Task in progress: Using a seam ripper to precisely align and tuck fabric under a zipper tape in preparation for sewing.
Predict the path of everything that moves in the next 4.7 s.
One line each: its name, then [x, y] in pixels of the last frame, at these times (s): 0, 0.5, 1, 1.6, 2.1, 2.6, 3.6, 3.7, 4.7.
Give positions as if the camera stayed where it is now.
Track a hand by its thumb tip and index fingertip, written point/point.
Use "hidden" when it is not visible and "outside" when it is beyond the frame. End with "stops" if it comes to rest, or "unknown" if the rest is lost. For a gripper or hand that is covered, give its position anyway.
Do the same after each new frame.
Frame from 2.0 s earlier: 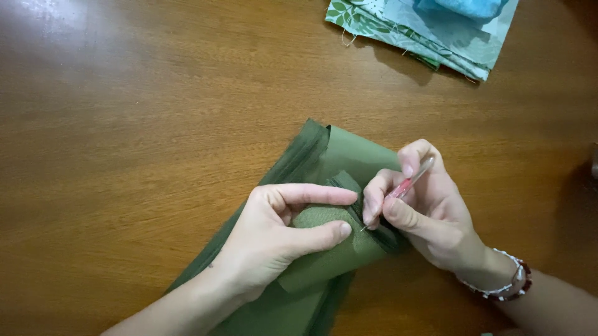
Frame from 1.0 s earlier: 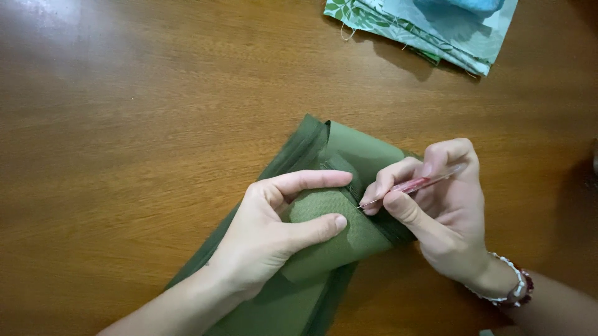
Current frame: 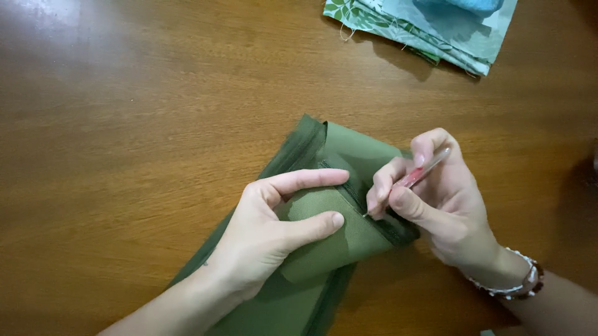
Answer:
red and clear seam ripper: [411, 178] [413, 181] [413, 183] [415, 186] [409, 187] [416, 186] [416, 192] [414, 192] [405, 189]
left hand: [342, 220]/[347, 179] [344, 220]/[348, 179] [344, 221]/[347, 179] [345, 221]/[349, 179] [345, 222]/[350, 181] [347, 225]/[353, 185] [347, 222]/[351, 190] stops
right hand: [395, 195]/[420, 171] [392, 197]/[424, 176] [390, 197]/[425, 176] [389, 201]/[427, 177] [390, 204]/[417, 183] [408, 202]/[419, 177] [392, 204]/[432, 183] [392, 203]/[431, 182] [394, 209]/[406, 180]

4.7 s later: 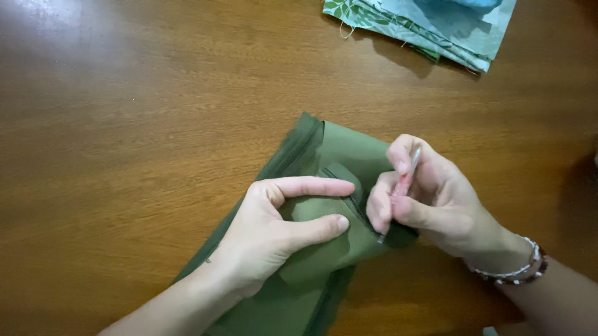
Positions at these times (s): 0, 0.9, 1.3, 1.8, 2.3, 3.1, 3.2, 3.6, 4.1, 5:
olive green fabric with zipper: [316, 209] [315, 202] [315, 201] [316, 204] [304, 205] [308, 216] [310, 216] [312, 215] [316, 233] [315, 238]
red and clear seam ripper: [403, 185] [417, 187] [411, 183] [397, 187] [413, 190] [392, 167] [390, 166] [411, 187] [453, 195] [415, 185]
left hand: [347, 222]/[352, 190] [341, 213]/[347, 177] [339, 213]/[348, 177] [342, 217]/[351, 183] [334, 209]/[343, 175] [309, 173]/[317, 154] [313, 171]/[325, 167] [368, 240]/[336, 149] [348, 204]/[366, 195] [349, 211]/[363, 203]
right hand: [392, 205]/[404, 177] [392, 200]/[433, 178] [388, 199]/[423, 175] [384, 202]/[405, 181] [406, 211]/[416, 179] [374, 181]/[390, 169] [371, 179]/[391, 167] [396, 205]/[416, 181] [427, 206]/[471, 185] [392, 197]/[432, 177]

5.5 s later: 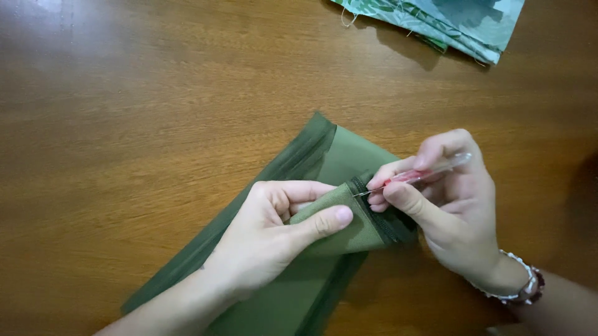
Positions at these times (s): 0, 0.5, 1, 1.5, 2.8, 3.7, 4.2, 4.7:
olive green fabric with zipper: [316, 245] [314, 240] [312, 241] [311, 243] [310, 227] [319, 236] [322, 241] [323, 245]
red and clear seam ripper: [411, 175] [404, 173] [402, 179] [394, 181] hidden [402, 226] [442, 223] [402, 247]
left hand: [349, 214]/[367, 205] [340, 196]/[359, 215] [342, 201]/[363, 201] [343, 203]/[364, 201] [348, 218]/[359, 192] [350, 246]/[361, 234] [349, 259]/[357, 250] [343, 266]/[354, 254]
right hand: [392, 187]/[422, 169] [389, 186]/[407, 167] [388, 193]/[405, 172] [387, 190]/[397, 177] [402, 198]/[382, 198] [382, 199]/[378, 215] [391, 187]/[390, 205] [411, 235]/[371, 245]

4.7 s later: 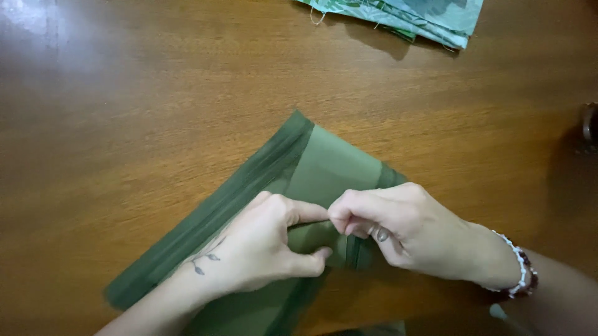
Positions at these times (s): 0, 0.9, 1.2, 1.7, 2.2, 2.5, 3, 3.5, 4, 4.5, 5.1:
olive green fabric with zipper: [304, 235] [296, 258] [299, 254] [296, 248] [298, 247] [298, 247] [297, 248] [292, 245] [292, 241] [292, 225] [297, 229]
red and clear seam ripper: [378, 231] [401, 194] [445, 184] [394, 171] [393, 175] [393, 172] [392, 171] [375, 163] [370, 176] [371, 181] [372, 187]
left hand: [324, 254]/[336, 242] [337, 231]/[333, 240] [334, 224]/[340, 225] [329, 213]/[332, 217] [329, 211]/[332, 215] [331, 213]/[333, 214] [328, 213]/[334, 214] [326, 209]/[337, 209] [322, 201]/[333, 204] [332, 223]/[337, 223] [335, 231]/[336, 233]
right hand: [387, 220]/[348, 231] [377, 172]/[373, 177] [467, 159]/[417, 174] [377, 186]/[395, 162] [379, 185]/[404, 169] [380, 182]/[405, 166] [377, 180]/[402, 167] [370, 176]/[382, 161] [369, 179]/[373, 171] [390, 166]/[373, 166] [361, 183]/[362, 200]

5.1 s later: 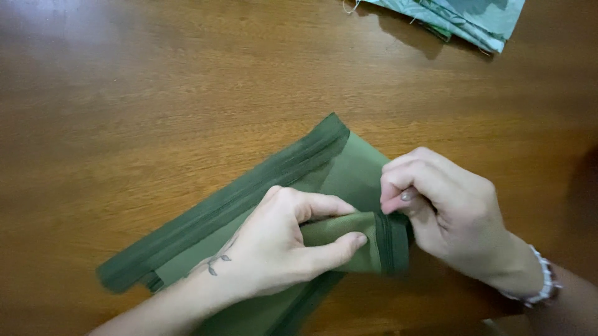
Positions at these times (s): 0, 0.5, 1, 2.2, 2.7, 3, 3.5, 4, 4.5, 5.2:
olive green fabric with zipper: [318, 233] [317, 235] [321, 242] [319, 268] [314, 278] [318, 283] [327, 280] [343, 267] [326, 268] [311, 266]
red and clear seam ripper: [406, 196] [407, 191] [411, 195] [424, 202] [383, 218] hidden hidden hidden [472, 186] [479, 239]
left hand: [361, 239]/[359, 240] [351, 237]/[360, 235] [358, 255]/[322, 263] [355, 217]/[351, 227] [342, 209]/[344, 226] [366, 228]/[360, 231] [376, 236]/[369, 228] outside/[382, 230] [376, 253]/[365, 206] [355, 211]/[355, 181]
right hand: [396, 190]/[391, 208] [399, 210]/[397, 223] [388, 204]/[400, 231] [428, 209]/[430, 191] [377, 206]/[378, 213] [420, 183]/[381, 181] [433, 154]/[429, 162] [513, 89]/[517, 49] [472, 199]/[450, 197] [459, 251]/[485, 260]

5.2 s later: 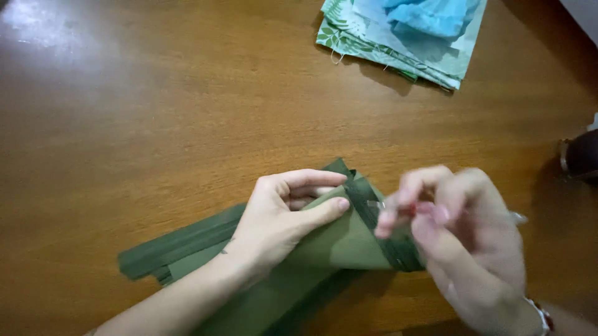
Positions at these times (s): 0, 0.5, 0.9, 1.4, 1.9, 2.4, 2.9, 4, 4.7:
red and clear seam ripper: [435, 210] [395, 195] [404, 196] [405, 203] [404, 204] [395, 195] [396, 189] [403, 205] [387, 193]
left hand: [347, 205]/[347, 183] [333, 216]/[341, 207] [333, 216]/[336, 216] [332, 215]/[338, 215] [333, 216]/[338, 213] [332, 218]/[338, 213] [331, 215]/[336, 210] stops
right hand: [423, 222]/[438, 223] [382, 207]/[392, 192] [380, 207]/[398, 199] [377, 212]/[393, 205] [377, 213]/[393, 207] [372, 207]/[387, 200] [381, 202]/[391, 194] [378, 214]/[394, 206] [372, 207]/[382, 201]

